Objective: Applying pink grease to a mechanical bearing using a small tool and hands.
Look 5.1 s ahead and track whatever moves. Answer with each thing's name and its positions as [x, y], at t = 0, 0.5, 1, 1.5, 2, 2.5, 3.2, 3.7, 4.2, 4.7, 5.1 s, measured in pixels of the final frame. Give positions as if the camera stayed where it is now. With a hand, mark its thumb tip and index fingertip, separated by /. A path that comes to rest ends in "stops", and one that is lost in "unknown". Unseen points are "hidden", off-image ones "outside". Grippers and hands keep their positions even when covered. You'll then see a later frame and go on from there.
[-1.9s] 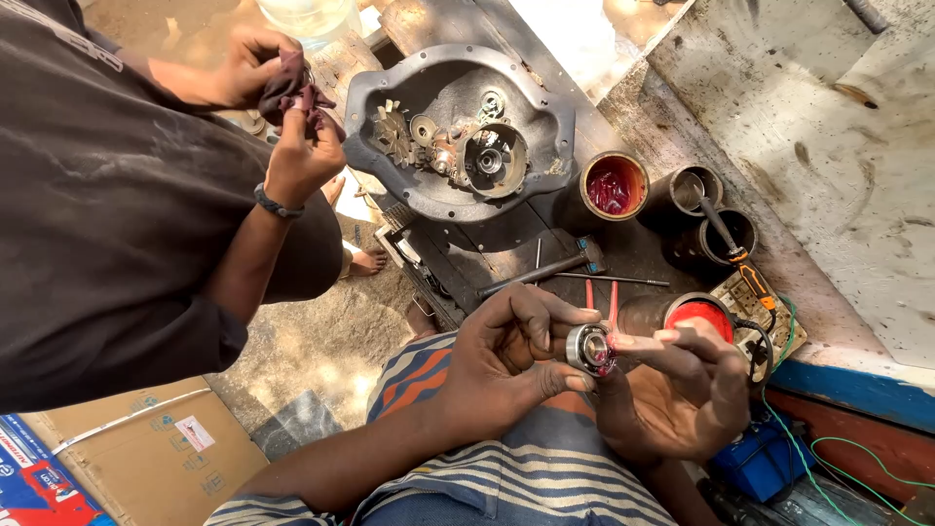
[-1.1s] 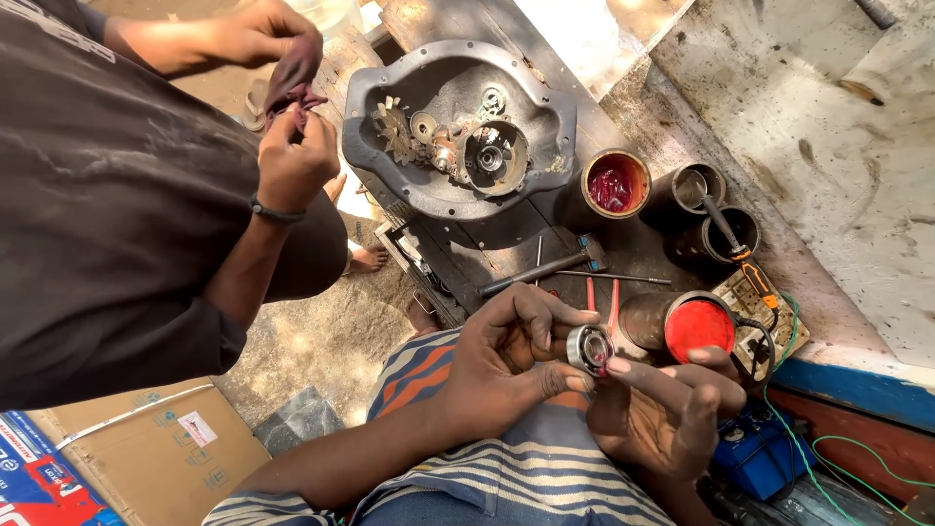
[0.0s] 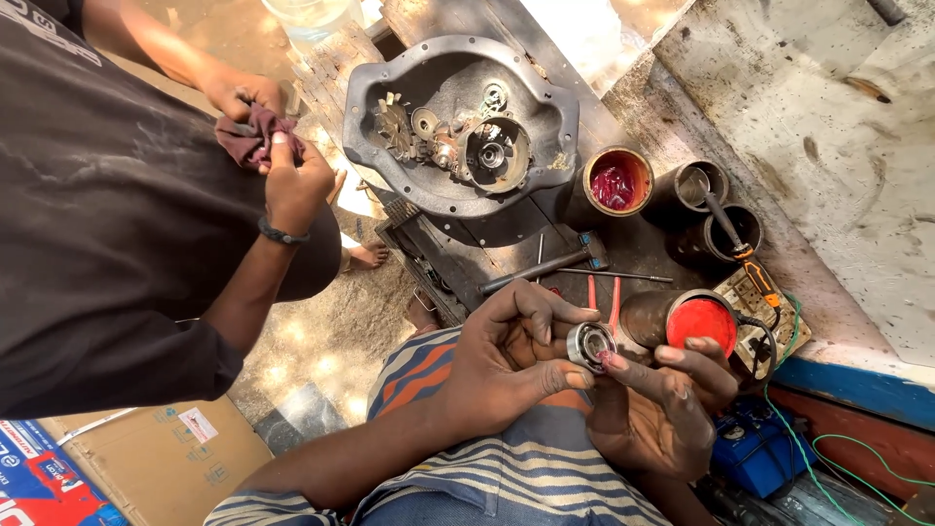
small steel ball bearing: [590, 346] [583, 339] [566, 325] [570, 330] [580, 340] [580, 339] [585, 343] [584, 342] [585, 346] [590, 349] [575, 342]
left hand: [575, 370]/[544, 336] [576, 369]/[539, 334] [562, 357]/[522, 328] [559, 358]/[522, 340] [575, 372]/[533, 348] [578, 372]/[534, 345] [578, 371]/[539, 347] [573, 368]/[538, 341] [576, 372]/[538, 347] [578, 374]/[541, 353] [563, 365]/[530, 347]
right hand: [598, 363]/[683, 376] [585, 352]/[644, 343] [554, 425]/[668, 342] [590, 368]/[675, 388] [611, 349]/[672, 364] [588, 356]/[688, 328] [612, 363]/[669, 378] [605, 360]/[679, 405] [601, 351]/[651, 374] [606, 354]/[657, 368] [597, 349]/[685, 354]

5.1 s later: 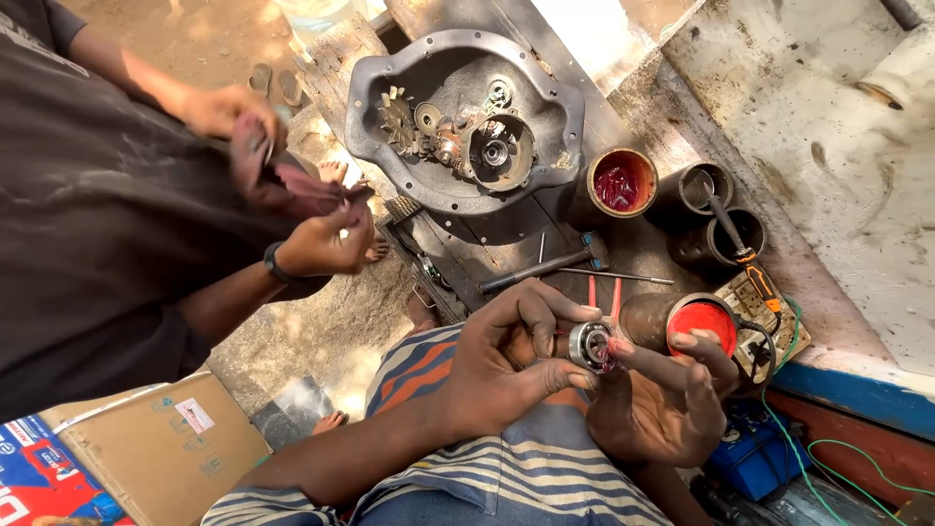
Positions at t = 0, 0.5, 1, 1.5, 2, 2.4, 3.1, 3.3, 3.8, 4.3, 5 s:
left hand: [579, 369]/[545, 349] [581, 377]/[548, 349] [578, 368]/[550, 344] [586, 381]/[556, 345] [590, 381]/[558, 347] [586, 380]/[565, 345] [578, 374]/[569, 320] [584, 376]/[572, 313] [585, 378]/[567, 320] [589, 381]/[571, 328] [592, 382]/[566, 333]
right hand: [612, 353]/[707, 364] [617, 357]/[692, 370] [610, 357]/[628, 362] [610, 362]/[691, 393] [601, 365]/[723, 393] [561, 401]/[700, 349] [600, 418]/[739, 366] [603, 367]/[705, 369] [605, 365]/[701, 383] [610, 369]/[679, 382] [603, 364]/[711, 361]

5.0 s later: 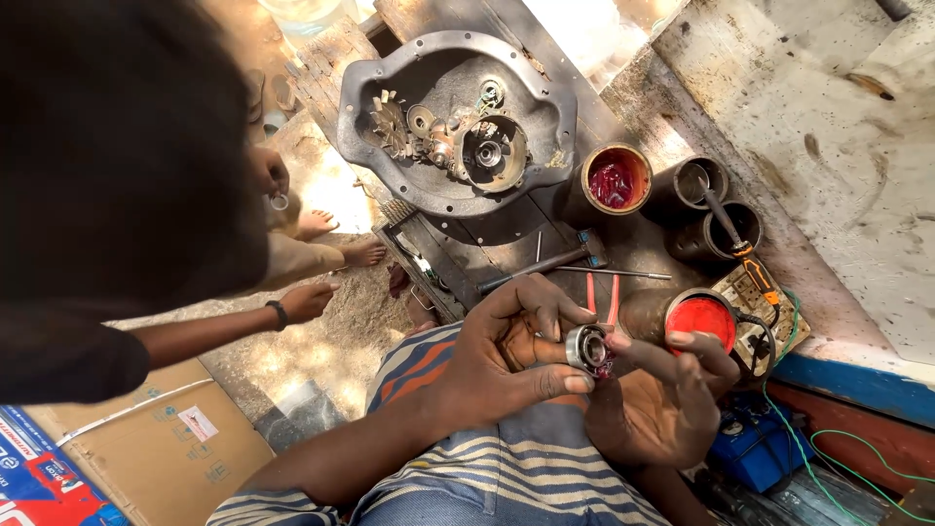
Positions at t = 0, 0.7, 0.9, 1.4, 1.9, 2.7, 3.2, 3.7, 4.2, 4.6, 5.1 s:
small steel ball bearing: [589, 349] [586, 352] [578, 356] [582, 361] [619, 373] [721, 506] [712, 519] [668, 473] [558, 330] [479, 256] [494, 227]
left hand: [579, 380]/[552, 333] [579, 387]/[544, 348] [566, 384]/[546, 335] [571, 383]/[547, 344] [607, 413]/[629, 339] outside/[724, 464] outside/[718, 476] [655, 509]/[677, 432] [552, 349]/[564, 302] [472, 267]/[482, 227] [485, 227]/[505, 203]
right hand: [591, 362]/[695, 354] [592, 371]/[687, 389] [578, 387]/[674, 381] [582, 372]/[667, 404] [628, 380]/[709, 408] [727, 514]/outside outside [688, 481]/outside [593, 348]/[633, 330] [572, 235]/[605, 169] [569, 217]/[595, 154]

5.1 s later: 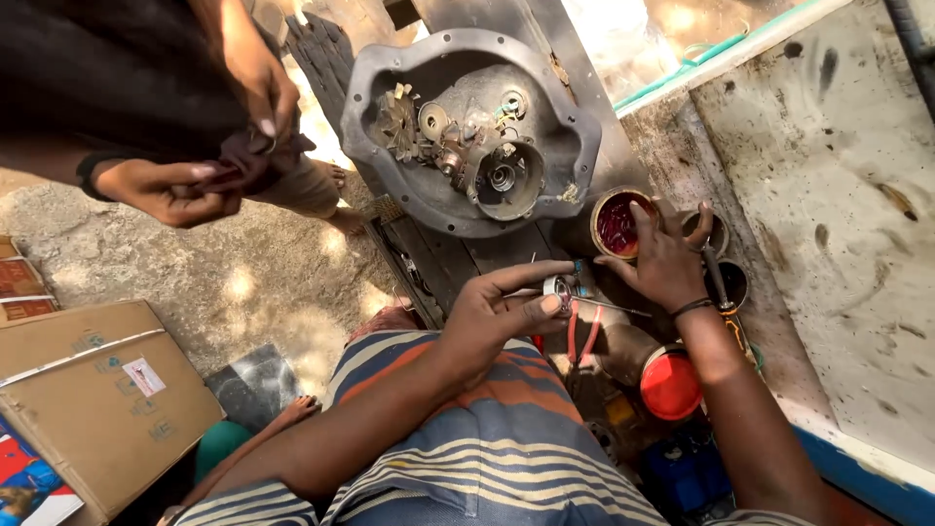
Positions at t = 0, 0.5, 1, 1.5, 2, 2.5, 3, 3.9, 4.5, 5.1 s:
small steel ball bearing: [557, 297] [559, 309] [587, 372] [686, 465] [735, 491] [767, 502] outside [724, 475] [717, 468] [718, 477]
left hand: [552, 301]/[568, 267] [543, 305]/[564, 278] [569, 400]/[591, 336] [658, 487]/[683, 422] [713, 518]/[732, 456] outside/[755, 472] outside/[787, 484] [711, 510]/[724, 436] stops
right hand: [599, 261]/[640, 203] [603, 261]/[646, 218] [618, 264]/[648, 237] outside/[810, 457] outside outside outside outside/[862, 444] [666, 395]/[740, 412] outside

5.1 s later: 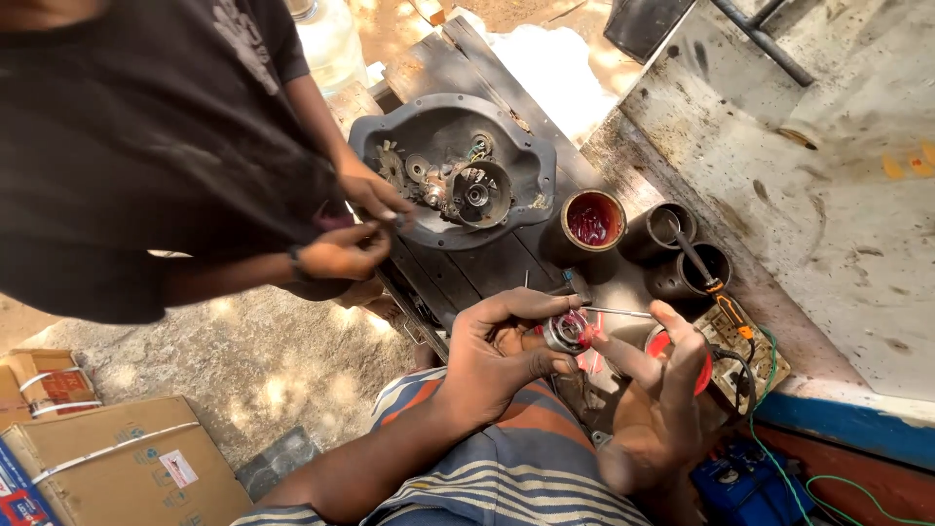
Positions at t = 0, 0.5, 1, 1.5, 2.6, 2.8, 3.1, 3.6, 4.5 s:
left hand: [563, 359]/[567, 301] [558, 375]/[563, 315] [560, 379]/[564, 324] [547, 367]/[560, 308] [552, 369]/[565, 311] [554, 371]/[570, 311] [542, 356]/[567, 302] [547, 356]/[575, 310] [539, 344]/[557, 299]
right hand: [618, 466]/[704, 330] [582, 357]/[641, 365] [574, 369]/[625, 367] [542, 410]/[668, 339] [575, 357]/[629, 368] [559, 356]/[635, 360] [546, 374]/[651, 320] [587, 355]/[637, 353] [556, 382]/[630, 339]

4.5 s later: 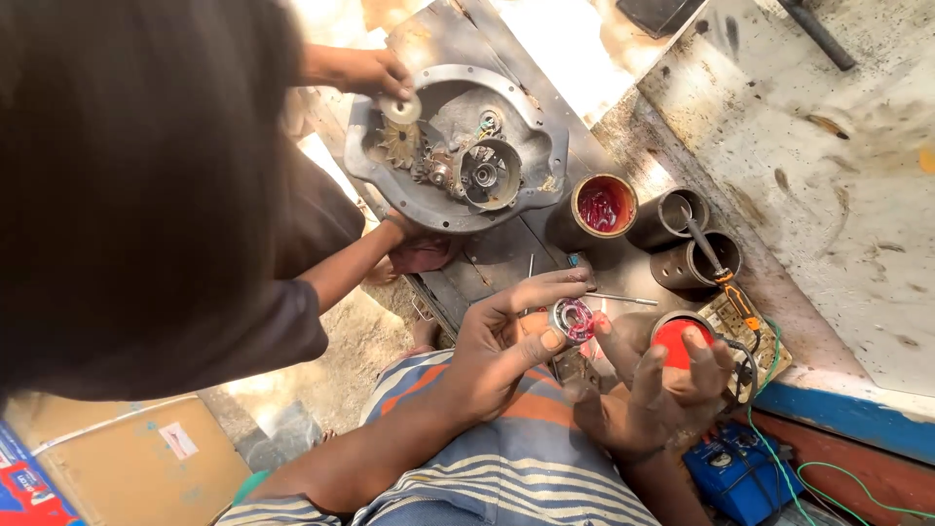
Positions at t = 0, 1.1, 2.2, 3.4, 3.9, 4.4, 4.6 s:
small steel ball bearing: [573, 320] [580, 325] [582, 337] stops
left hand: [559, 339]/[578, 292] [564, 344]/[583, 298] [567, 363]/[581, 306] [565, 368]/[583, 310] [572, 371]/[585, 319] [571, 366]/[571, 314] [575, 372]/[574, 317]
right hand: [573, 377]/[657, 338] [578, 346]/[693, 329] [608, 347]/[650, 366] [605, 348]/[667, 345] [615, 347]/[665, 367] [596, 348]/[662, 364] [599, 350]/[659, 365]

